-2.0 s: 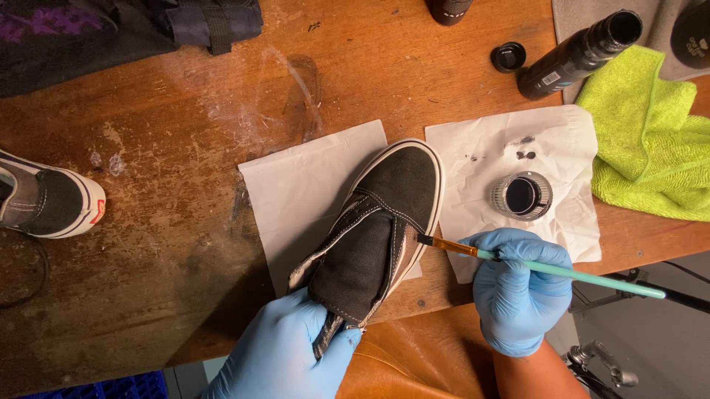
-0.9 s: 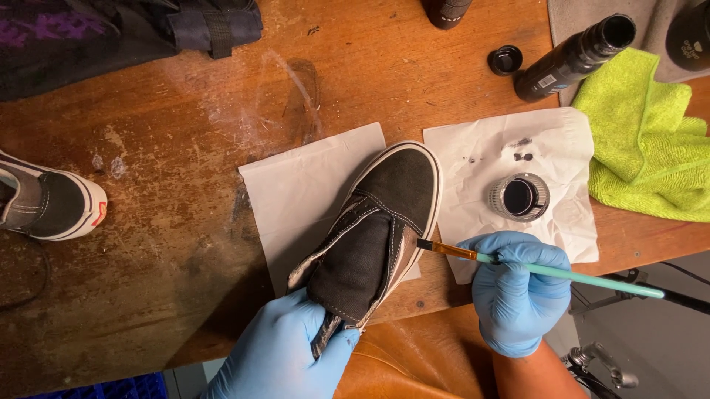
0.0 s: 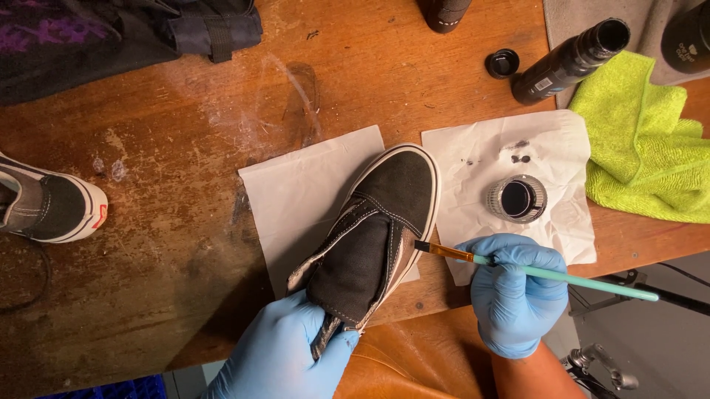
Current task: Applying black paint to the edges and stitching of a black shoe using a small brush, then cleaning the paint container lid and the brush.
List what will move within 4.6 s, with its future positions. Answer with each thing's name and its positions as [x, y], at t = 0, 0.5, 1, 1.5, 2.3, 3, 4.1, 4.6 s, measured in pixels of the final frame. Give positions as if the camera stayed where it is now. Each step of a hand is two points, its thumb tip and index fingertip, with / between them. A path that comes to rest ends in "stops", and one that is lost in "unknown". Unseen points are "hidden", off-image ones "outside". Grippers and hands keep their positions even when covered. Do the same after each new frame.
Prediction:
black and brown sneaker with tongue pulled out: [369, 243] [369, 243] [358, 249] [338, 239] [294, 239] [243, 220] [198, 230] [165, 226]
small teal-handled paintbrush: [535, 272] [536, 272] [543, 286] [549, 296] outside outside outside outside
left hand: [350, 328]/[329, 335] [350, 325]/[330, 334] [326, 322]/[279, 342] [282, 304]/[302, 264] [244, 317]/[251, 316] [196, 292]/[220, 281] [114, 305]/[103, 332] [82, 339]/[28, 310]
right hand: [510, 267]/[511, 262] [509, 268]/[513, 263] [523, 287]/[524, 278] [542, 298]/[529, 290] outside/[691, 315] outside [683, 254]/[666, 257] [702, 259]/[688, 264]

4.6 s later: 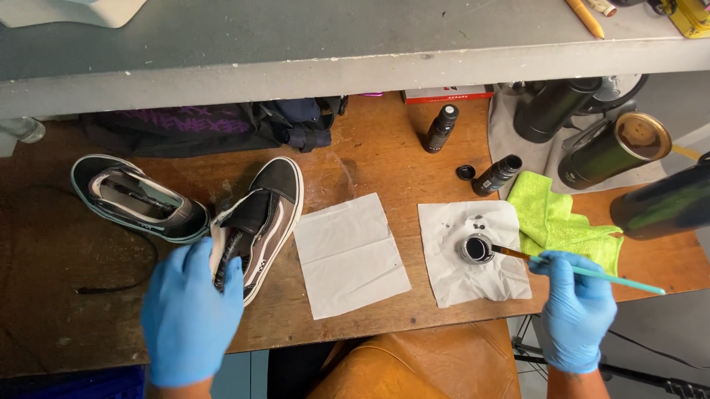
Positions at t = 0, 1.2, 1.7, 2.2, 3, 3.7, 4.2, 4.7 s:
small teal-handled paintbrush: [577, 269] [490, 295] [447, 334] [422, 323] [454, 317] [398, 326] [393, 323] [401, 319]
white paper tissue: [351, 256] [423, 268] [386, 277] [366, 276] [350, 265] [378, 295] [371, 304] [386, 296]
left hand: [234, 263]/[209, 245] [410, 293]/[421, 259] [394, 282]/[390, 283] [371, 280]/[371, 271] [344, 257]/[335, 227] [366, 262]/[377, 257] [354, 236]/[373, 254] [363, 232]/[381, 248]
right hand: [557, 257]/[551, 259] [481, 289]/[482, 287] [440, 344]/[440, 311] [421, 332]/[403, 316] [454, 326]/[445, 304] [398, 323]/[385, 349] [396, 329]/[380, 328] [408, 329]/[391, 323]

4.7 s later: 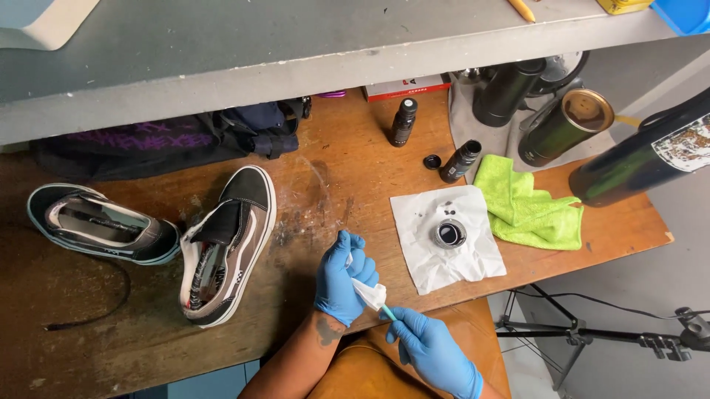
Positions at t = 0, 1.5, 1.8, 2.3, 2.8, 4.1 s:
small teal-handled paintbrush: [389, 314] [432, 221] stops
white paper tissue: [369, 293] [388, 209] stops
grey ribbed lid used as paint cup: [448, 234] [448, 234] [450, 229] [480, 219] [521, 203] [512, 201]
black paint bottle: [460, 162] [460, 162] [460, 162] [460, 162] [462, 156] [465, 216]
left hand: [342, 233]/[362, 247] [408, 186]/[414, 178] [388, 168]/[403, 148] [417, 153]/[423, 140] [475, 169]/[454, 127] [471, 224]/[458, 205]
right hand: [397, 322]/[381, 319] [445, 250]/[467, 215] [437, 243]/[464, 206] [468, 227]/[496, 195] [510, 220]/[546, 173] [513, 224]/[530, 158]

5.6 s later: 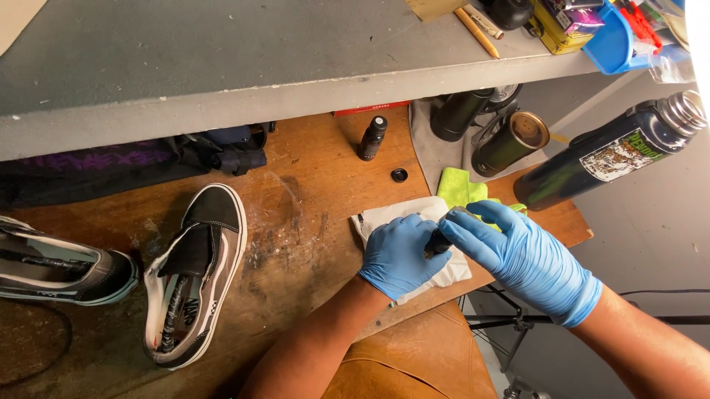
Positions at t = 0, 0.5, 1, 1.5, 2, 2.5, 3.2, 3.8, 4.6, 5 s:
left hand: [446, 243]/[431, 240] [439, 245]/[423, 242] [432, 246]/[416, 246] [430, 245]/[413, 246] [432, 246]/[413, 248] stops
right hand: [481, 241]/[444, 228] [473, 235]/[446, 223] [460, 243]/[443, 221] [453, 247]/[447, 211] [455, 241]/[456, 194] [462, 249]/[460, 213] [466, 249]/[466, 215] [466, 250]/[469, 213] [464, 249]/[460, 215] [465, 250]/[478, 198]

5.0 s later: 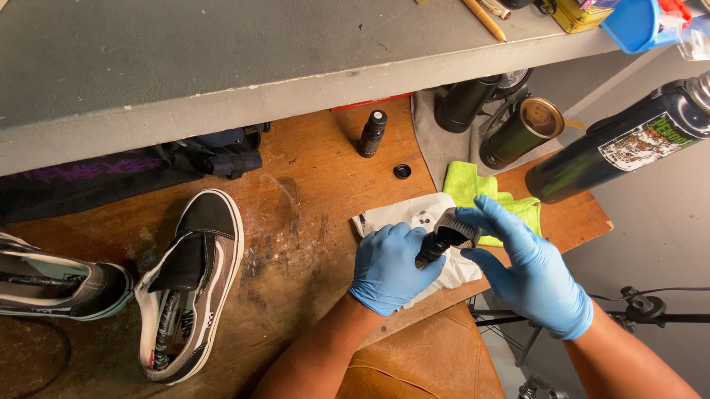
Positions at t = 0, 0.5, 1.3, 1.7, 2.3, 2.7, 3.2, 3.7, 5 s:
small teal-handled paintbrush: hidden hidden hidden hidden hidden hidden [395, 283] [395, 283] [387, 269]
grey ribbed lid used as paint cup: [457, 228] [466, 226] [456, 229] [460, 226] [470, 223] [464, 224] [463, 234] [448, 252] [439, 260]
black paint bottle: [429, 250] [431, 250] [428, 248] [429, 249] [431, 249] [430, 248] [402, 221] [372, 175] [370, 186]
left hand: [440, 252]/[417, 247] [439, 254]/[416, 250] [435, 253]/[413, 246] [436, 253]/[413, 247] [438, 253]/[413, 249] [436, 255]/[414, 249] [418, 230]/[405, 210] [385, 188]/[371, 186] [374, 234]/[349, 260]
right hand: [470, 254]/[483, 199] [479, 248]/[493, 190] [471, 250]/[479, 207] [471, 252]/[489, 196] [483, 241]/[492, 188] [479, 242]/[489, 191] [483, 244]/[479, 213] [450, 262]/[451, 229] [388, 284]/[398, 290]

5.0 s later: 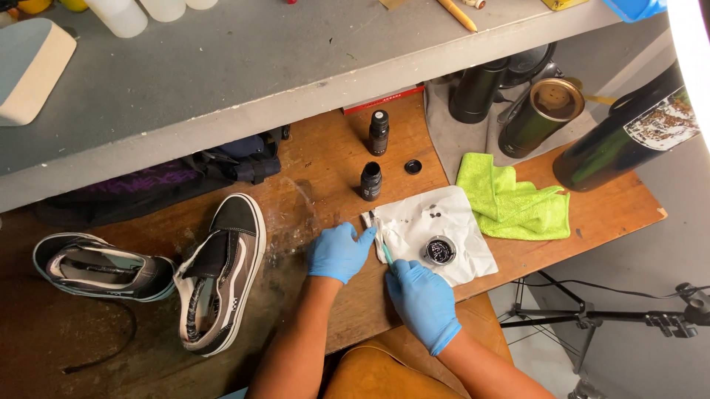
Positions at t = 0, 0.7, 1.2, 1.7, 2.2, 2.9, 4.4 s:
small teal-handled paintbrush: [389, 259] [407, 258] [507, 252] [501, 197] [492, 179] hidden hidden
white paper tissue: [379, 233] [379, 233] [387, 229] [397, 230] [400, 235] [418, 248] hidden
black paint bottle: [371, 182] [371, 182] [371, 182] [371, 182] [371, 182] [371, 182] [339, 237]
small black bottle cap: [413, 166] [413, 166] [413, 166] [413, 166] [413, 166] [413, 166] [338, 228]
left hand: [374, 226]/[352, 251] [359, 236]/[347, 221] [373, 229]/[371, 221] [392, 231]/[393, 225] [392, 236]/[393, 229] [396, 243]/[408, 228] [346, 242]/[341, 232]
right hand: [391, 273]/[401, 279] [424, 288]/[413, 266] [529, 269]/[519, 256] [516, 216]/[509, 213] [507, 192]/[505, 188] [422, 175]/[418, 156] [349, 224]/[308, 232]

